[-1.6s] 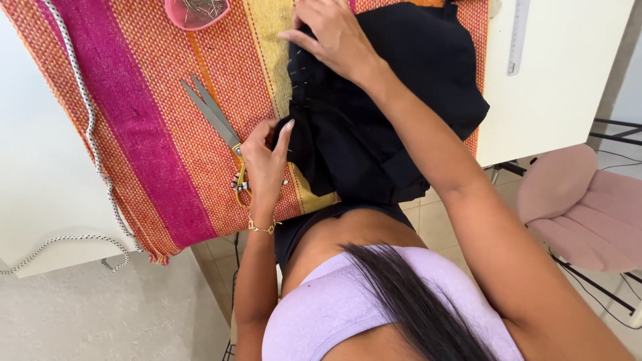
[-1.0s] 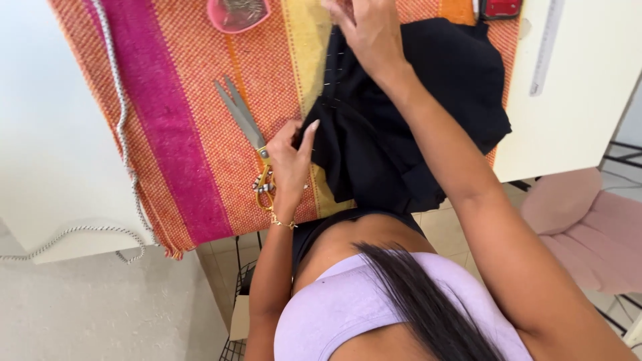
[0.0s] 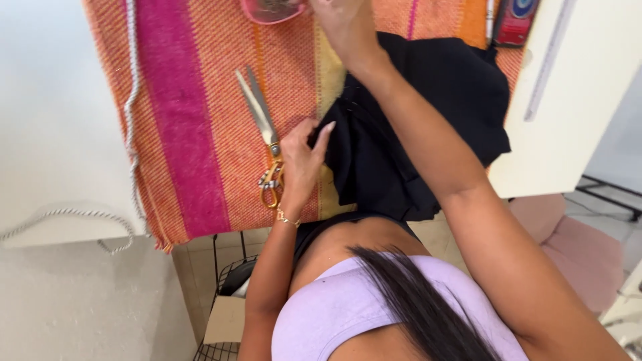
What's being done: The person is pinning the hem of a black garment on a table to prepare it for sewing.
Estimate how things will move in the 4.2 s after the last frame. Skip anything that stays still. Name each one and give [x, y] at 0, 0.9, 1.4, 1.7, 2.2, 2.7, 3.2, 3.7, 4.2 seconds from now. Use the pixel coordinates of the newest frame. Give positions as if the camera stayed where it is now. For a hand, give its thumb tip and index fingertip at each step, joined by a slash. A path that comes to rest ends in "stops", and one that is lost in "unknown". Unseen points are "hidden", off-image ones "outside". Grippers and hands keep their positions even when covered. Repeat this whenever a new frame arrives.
metal sewing pin: hidden [340, 128] [330, 135] [328, 134] [329, 137] stops
left hand: [331, 125]/[325, 127] [318, 121]/[321, 125] [321, 125]/[318, 116] [324, 128]/[324, 115] [317, 122]/[324, 120] [327, 132]/[321, 123] [328, 132]/[319, 131] [329, 133]/[318, 123] [329, 136]/[328, 132]

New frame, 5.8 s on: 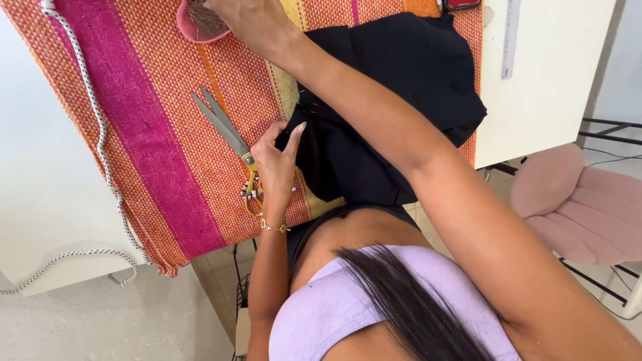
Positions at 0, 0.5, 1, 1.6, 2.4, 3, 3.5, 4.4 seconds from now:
left hand: [301, 125]/[295, 128] [303, 125]/[294, 123] [302, 127]/[294, 127] [300, 129]/[292, 131] [300, 125]/[296, 123] [299, 124]/[295, 121] [295, 123]/[284, 116] [309, 128]/[303, 115]

